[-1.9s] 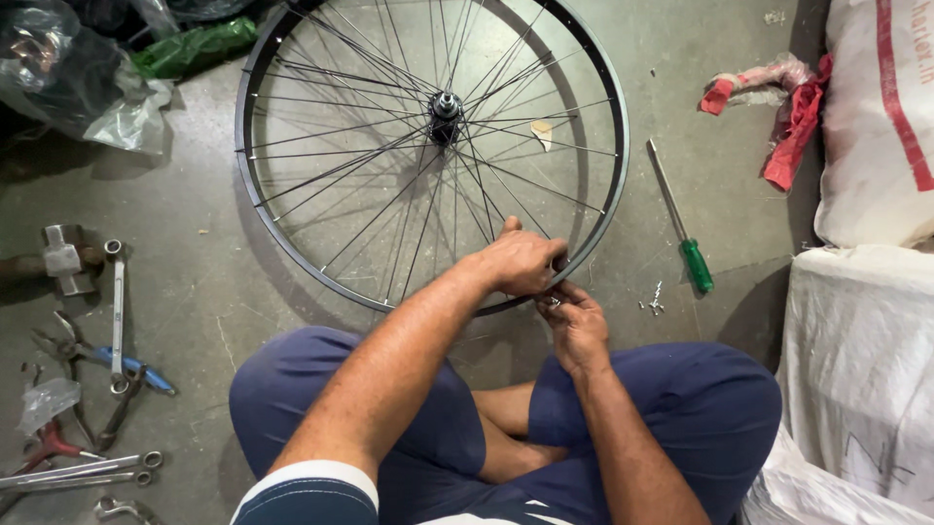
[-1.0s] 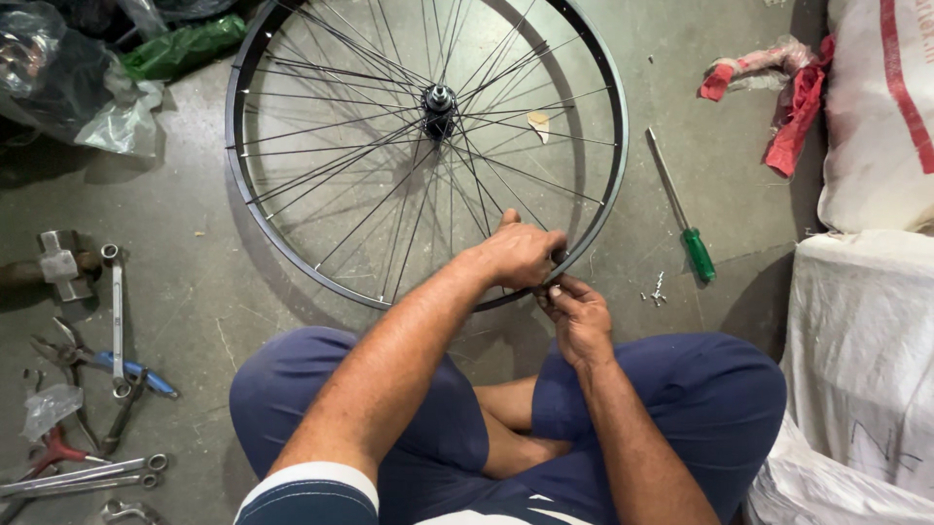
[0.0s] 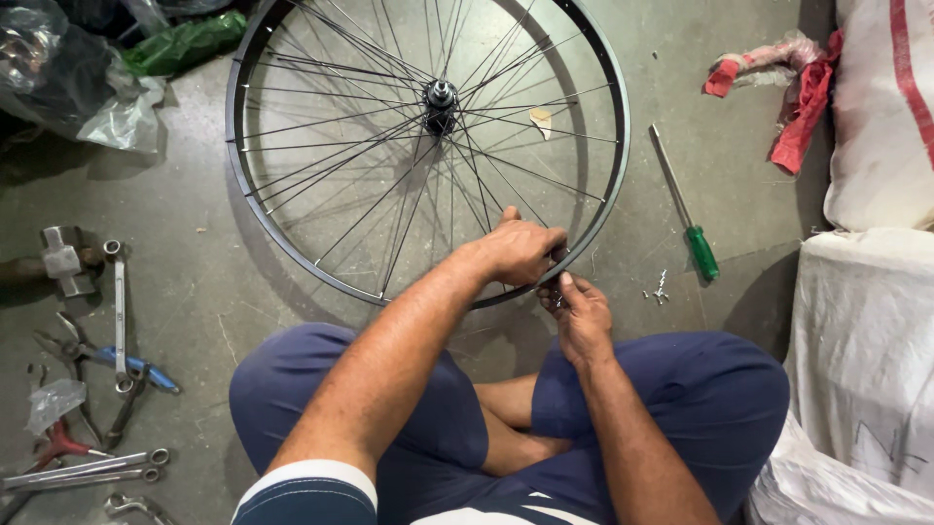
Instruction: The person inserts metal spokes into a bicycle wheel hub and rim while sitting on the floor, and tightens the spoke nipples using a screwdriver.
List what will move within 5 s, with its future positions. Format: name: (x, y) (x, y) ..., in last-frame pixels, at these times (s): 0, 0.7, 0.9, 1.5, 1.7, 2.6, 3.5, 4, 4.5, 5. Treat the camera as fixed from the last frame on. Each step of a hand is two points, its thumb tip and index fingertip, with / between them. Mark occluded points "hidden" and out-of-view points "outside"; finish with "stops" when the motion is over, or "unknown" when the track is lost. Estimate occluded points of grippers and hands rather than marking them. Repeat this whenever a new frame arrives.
black spoked bicycle wheel: (429, 120) (437, 126) (444, 126) (422, 129) (422, 130) (422, 132) (413, 131) (423, 140) (429, 150) (431, 152)
handful of silver spoke nipples: (559, 302) (555, 299) (572, 286) hidden hidden hidden hidden hidden hidden hidden
left hand: (540, 263)/(549, 255) (496, 253)/(479, 257) (510, 277)/(496, 281) (534, 261)/(520, 254) (533, 259)/(520, 250) (531, 259)/(516, 251) (529, 276)/(540, 259) (532, 282)/(542, 258) (528, 283)/(541, 264) (533, 280)/(544, 267)
right hand: (566, 276)/(552, 276) (561, 272)/(549, 276) (574, 259)/(562, 259) (550, 295)/(557, 288) (547, 294)/(551, 287) (537, 290)/(541, 283) (532, 288)/(530, 281) (531, 293)/(528, 286) stops

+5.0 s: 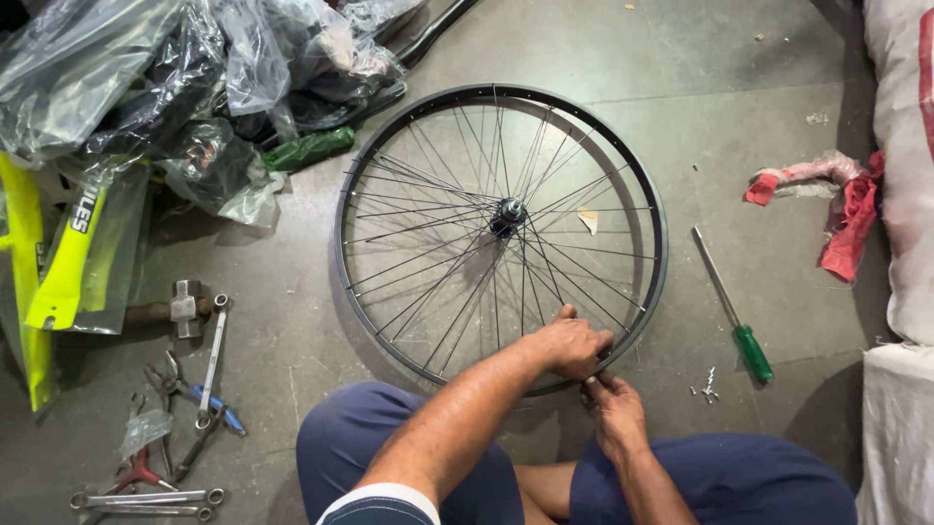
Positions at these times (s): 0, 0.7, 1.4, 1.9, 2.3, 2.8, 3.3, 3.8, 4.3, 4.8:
left hand: (591, 361)/(602, 349) (591, 367)/(605, 350) (597, 364)/(611, 342) (592, 355)/(607, 340) (593, 360)/(607, 338) (530, 264)/(501, 280) (481, 225)/(479, 219) (459, 226)/(454, 239) (570, 321)/(559, 326) (570, 351)/(551, 346)
right hand: (588, 378)/(585, 370) (584, 386)/(587, 371) (588, 383)/(591, 364) (589, 381)/(590, 363) (604, 365)/(599, 369) (609, 357)/(603, 361) (611, 356)/(604, 360) (614, 356)/(608, 361) (614, 343)/(609, 350) (620, 338)/(618, 344)

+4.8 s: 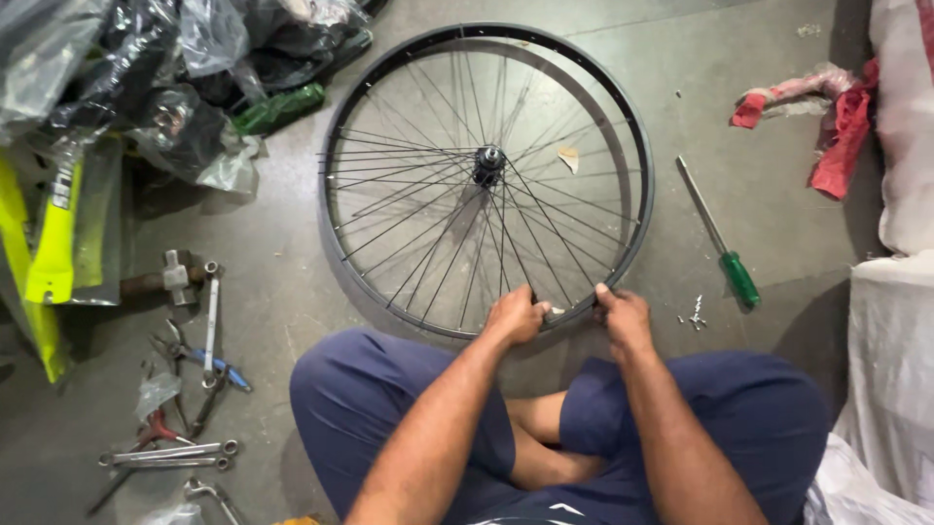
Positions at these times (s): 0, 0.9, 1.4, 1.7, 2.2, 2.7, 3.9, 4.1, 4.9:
black spoked bicycle wheel: (487, 182) (456, 184) stops
left hand: (548, 304)/(531, 300) (583, 264)/(568, 268) (584, 266)/(567, 270) (584, 265)/(569, 268) (584, 264)/(571, 268) (585, 263)/(570, 268) (591, 288)/(595, 266) stops
right hand: (600, 287)/(598, 294) (618, 310)/(619, 295) (620, 298)/(623, 295) (608, 301)/(622, 299) (606, 297)/(610, 289) (606, 295)/(610, 288) (600, 298)/(606, 288) (602, 298)/(608, 289) (610, 304)/(612, 292)

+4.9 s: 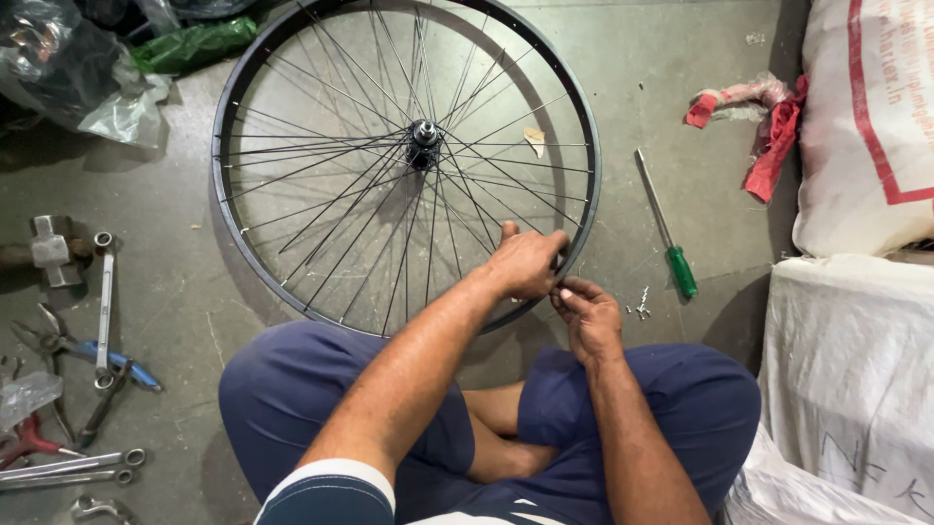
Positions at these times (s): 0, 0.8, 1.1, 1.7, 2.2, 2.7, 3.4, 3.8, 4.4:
left hand: (548, 274)/(557, 254) (552, 270)/(561, 252) (550, 268)/(560, 252) (550, 264)/(560, 249) (553, 259)/(559, 240) (512, 284)/(496, 283) (539, 271)/(524, 267) stops
right hand: (565, 293)/(567, 281) (563, 290)/(570, 283) (565, 291)/(564, 281) (567, 284)/(565, 278) (566, 280)/(565, 274) (570, 281)/(568, 277) (553, 299)/(558, 290) (546, 299)/(550, 292) (544, 298)/(551, 291)

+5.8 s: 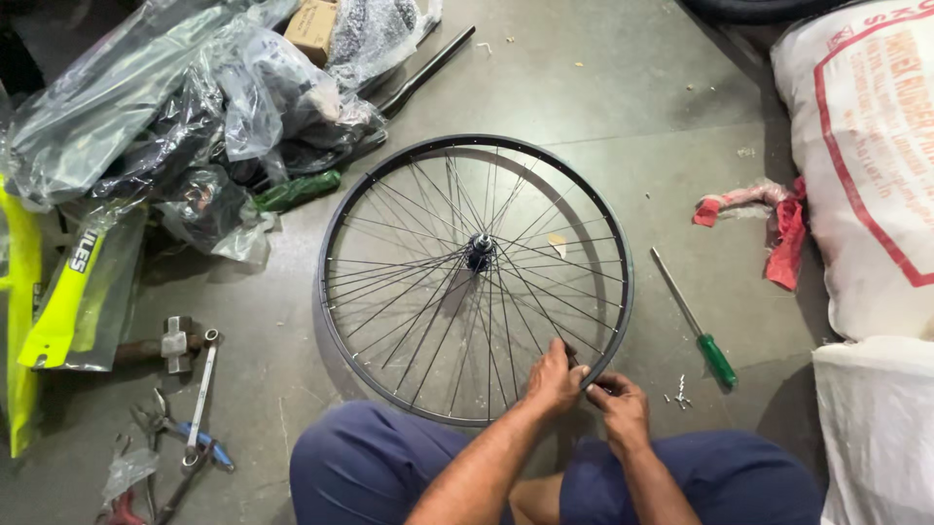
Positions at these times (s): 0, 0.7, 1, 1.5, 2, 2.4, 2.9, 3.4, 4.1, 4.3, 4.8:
black spoked bicycle wheel: (477, 279) (468, 274) (468, 273) (467, 273) (465, 273) (464, 272) stops
left hand: (585, 368)/(568, 352) (579, 380)/(582, 363) (576, 383)/(583, 364) (577, 383)/(580, 364) (576, 380)/(581, 364) (571, 378)/(579, 366) (571, 372)/(576, 360) (565, 386)/(562, 386) (572, 383)/(568, 382) stops

